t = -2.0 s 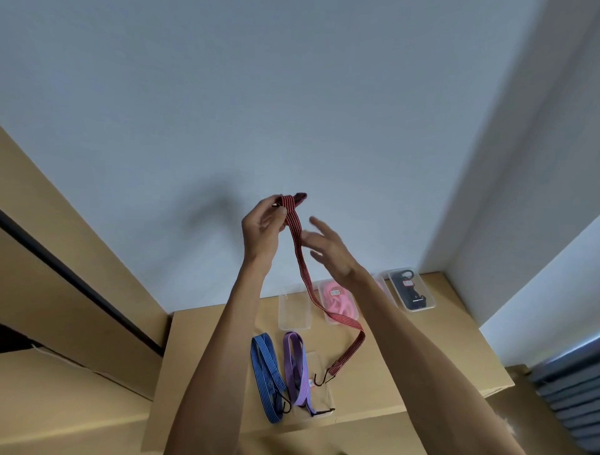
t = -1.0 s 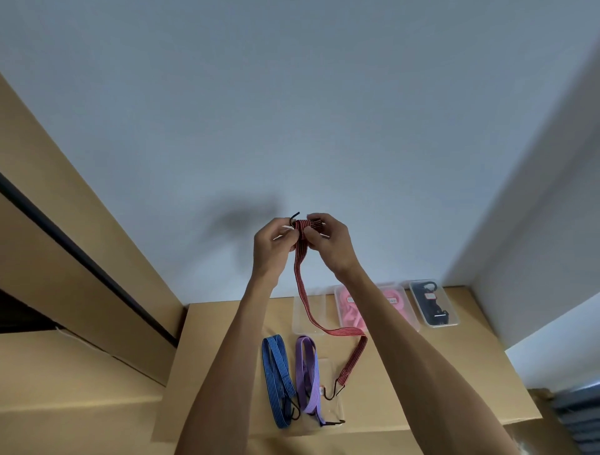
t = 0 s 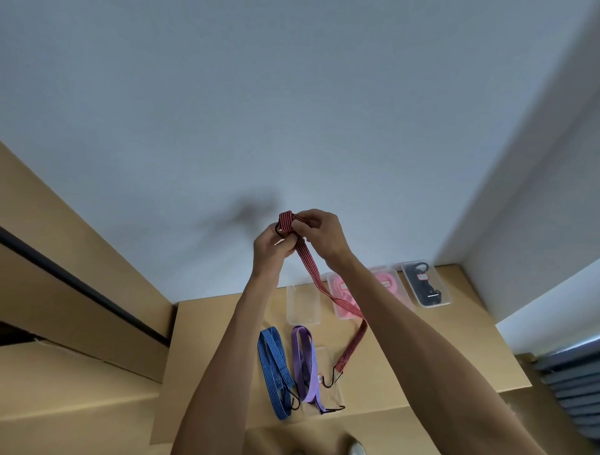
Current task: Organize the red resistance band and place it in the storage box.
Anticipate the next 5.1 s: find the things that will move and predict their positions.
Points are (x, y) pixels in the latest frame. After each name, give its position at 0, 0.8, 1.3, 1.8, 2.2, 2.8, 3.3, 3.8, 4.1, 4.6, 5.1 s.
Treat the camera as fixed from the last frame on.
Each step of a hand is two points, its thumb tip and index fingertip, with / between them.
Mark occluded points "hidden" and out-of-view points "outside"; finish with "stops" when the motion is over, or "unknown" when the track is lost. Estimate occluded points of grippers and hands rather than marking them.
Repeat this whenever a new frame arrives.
red striped resistance band: (302, 250) (292, 239) (303, 240) (299, 221) (310, 224) (296, 239) (304, 246) (296, 236) (287, 238) (301, 233) (297, 238)
left hand: (294, 236)/(295, 231) (282, 219)/(291, 222) (290, 220)/(297, 233) (287, 228)/(285, 231) (295, 236)/(293, 234) (284, 236)/(283, 239) (293, 242)/(295, 246) (285, 237)/(284, 236) (272, 238)/(271, 238) (283, 238)/(286, 236) (288, 244)/(286, 240)
right hand: (295, 224)/(295, 224) (302, 232)/(300, 222) (313, 232)/(303, 224) (293, 227)/(289, 245) (300, 222)/(297, 232) (299, 249)/(297, 239) (315, 249)/(307, 235) (306, 245)/(297, 250) (290, 266)/(300, 267) (310, 231)/(303, 237) (304, 251)/(293, 246)

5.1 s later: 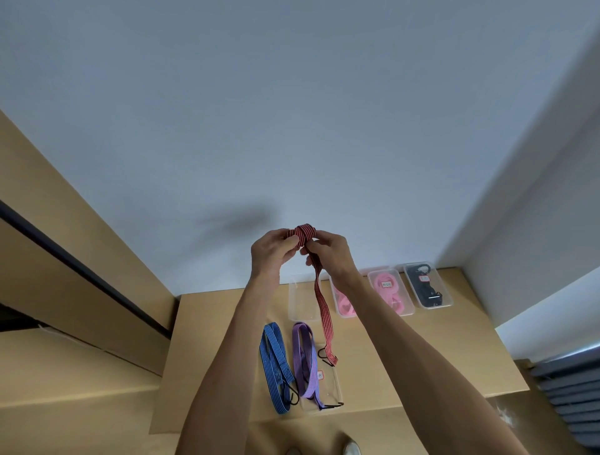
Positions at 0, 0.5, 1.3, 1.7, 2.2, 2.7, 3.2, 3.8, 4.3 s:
red striped resistance band: (304, 234) (292, 245) (303, 233) (304, 218) (316, 226) (306, 230) (304, 234) (297, 249) (303, 257)
left hand: (295, 239)/(293, 235) (292, 250)/(289, 237) (290, 235)/(298, 224) (294, 225)/(281, 204) (298, 229)/(302, 223) (291, 233)/(297, 234) (294, 241)/(295, 233) (294, 250)/(306, 244) (286, 251)/(301, 243)
right hand: (310, 247)/(300, 242) (309, 260)/(299, 246) (310, 223)/(307, 231) (312, 231)/(298, 233) (306, 226)/(306, 231) (301, 239)/(305, 235) (304, 249)/(305, 247) (310, 254)/(301, 251) (308, 236)/(307, 233)

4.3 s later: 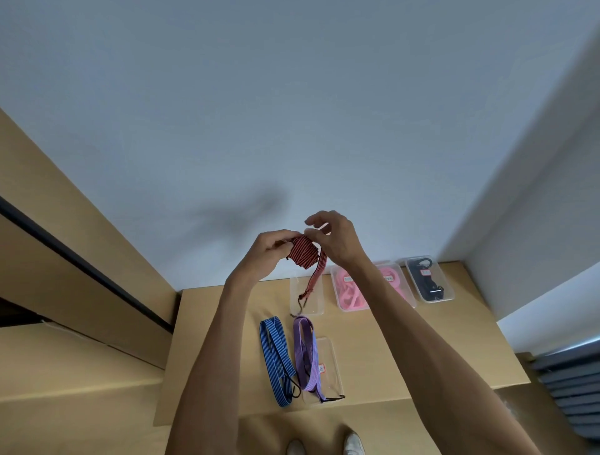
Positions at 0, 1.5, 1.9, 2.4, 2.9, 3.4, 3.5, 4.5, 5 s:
red striped resistance band: (304, 251) (304, 249) (309, 243) (310, 240) (306, 224) (308, 231) (307, 235) (296, 241) (294, 237)
left hand: (287, 245)/(302, 237) (286, 244)/(298, 236) (292, 242)/(304, 235) (299, 241)/(305, 229) (298, 230)/(297, 215) (305, 242)/(302, 216) (308, 246)/(303, 222) (287, 233)/(294, 238) (287, 227)/(293, 232)
right hand: (309, 229)/(308, 227) (311, 231)/(306, 225) (314, 224)/(312, 232) (326, 233)/(323, 228) (319, 232)/(311, 236) (325, 236)/(321, 230) (326, 237)/(320, 232) (315, 211)/(311, 224) (321, 206)/(319, 221)

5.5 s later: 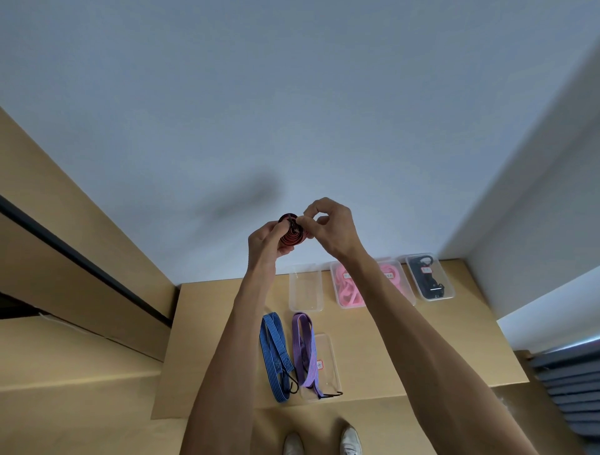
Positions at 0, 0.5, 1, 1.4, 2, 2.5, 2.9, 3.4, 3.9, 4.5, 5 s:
red striped resistance band: (292, 230) (286, 227) (287, 234) (288, 242) (311, 235) (313, 251) (310, 284) (307, 279) stops
left hand: (287, 222)/(291, 227) (281, 223)/(289, 218) (283, 230)/(292, 224) (284, 239)/(294, 234) (293, 245)/(291, 241) (300, 263)/(302, 255) (296, 287)/(298, 281) (289, 281)/(294, 275) (293, 277)/(298, 276) (298, 287)/(297, 272) (294, 283)/(292, 270)
right hand: (302, 218)/(308, 224) (298, 224)/(295, 221) (295, 229)/(300, 235) (290, 234)/(303, 244) (322, 231)/(320, 235) (319, 254)/(321, 244) (306, 288)/(316, 275) (300, 279)/(311, 269) (307, 278)/(314, 273) (313, 281)/(309, 273) (313, 278)/(310, 272)

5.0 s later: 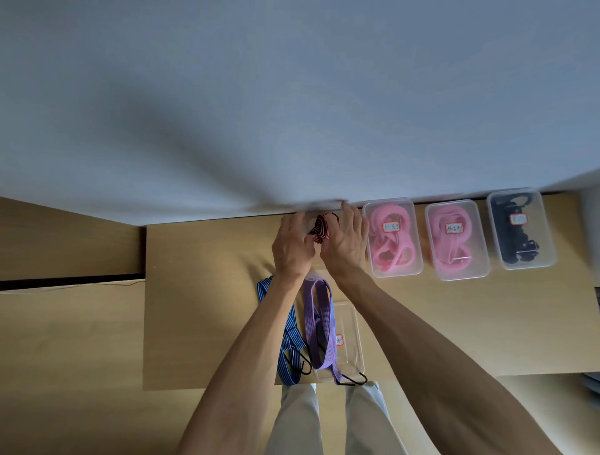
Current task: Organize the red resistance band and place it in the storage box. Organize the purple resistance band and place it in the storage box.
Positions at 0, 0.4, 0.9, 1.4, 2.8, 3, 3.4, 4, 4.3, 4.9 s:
purple resistance band: (321, 326) (321, 326) (321, 326) (321, 319) (342, 368) (370, 380) (424, 429) (403, 360) (380, 345) (346, 345)
left hand: (306, 237)/(303, 217) (292, 279)/(295, 282) (315, 315)/(312, 324) (350, 388)/(360, 383) (335, 350)/(345, 343) (352, 380)/(364, 357) (411, 396)/(391, 398) (335, 336)/(350, 359) (346, 353)/(356, 367) (324, 366)/(348, 386)
right hand: (337, 235)/(332, 224) (330, 280)/(327, 277) (342, 333)/(339, 327) (371, 396)/(357, 383) (352, 365)/(351, 368) (374, 369)/(385, 393) (445, 377)/(424, 378) (403, 361)/(385, 351) (401, 363)/(366, 366) (377, 398)/(364, 379)

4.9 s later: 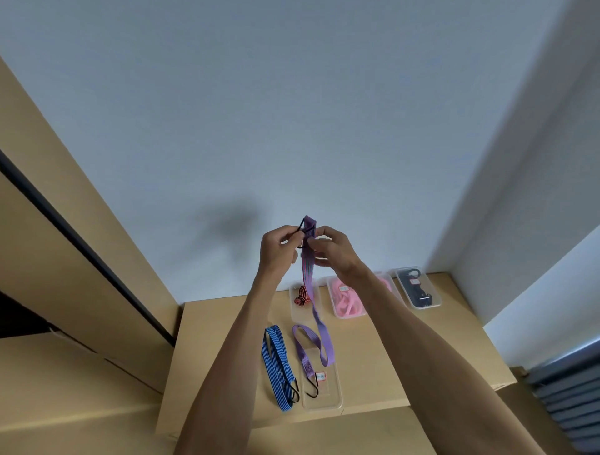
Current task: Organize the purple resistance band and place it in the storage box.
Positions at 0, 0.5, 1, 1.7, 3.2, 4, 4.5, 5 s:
purple resistance band: (308, 267) (327, 278) (323, 273) (321, 273) (319, 276) (304, 269) (300, 252) (313, 252)
left hand: (298, 237)/(304, 239) (293, 238)/(299, 236) (299, 239)/(305, 239) (292, 238)/(303, 245) (297, 254)/(296, 258) (291, 243)/(298, 247) (291, 254)/(294, 246) (294, 251)/(307, 248)
right hand: (310, 240)/(309, 245) (311, 237)/(306, 247) (310, 239)/(310, 240) (312, 251)/(313, 247) (314, 247)/(307, 253) (305, 247)/(296, 239) (302, 273)/(311, 260) (315, 235)/(308, 234)

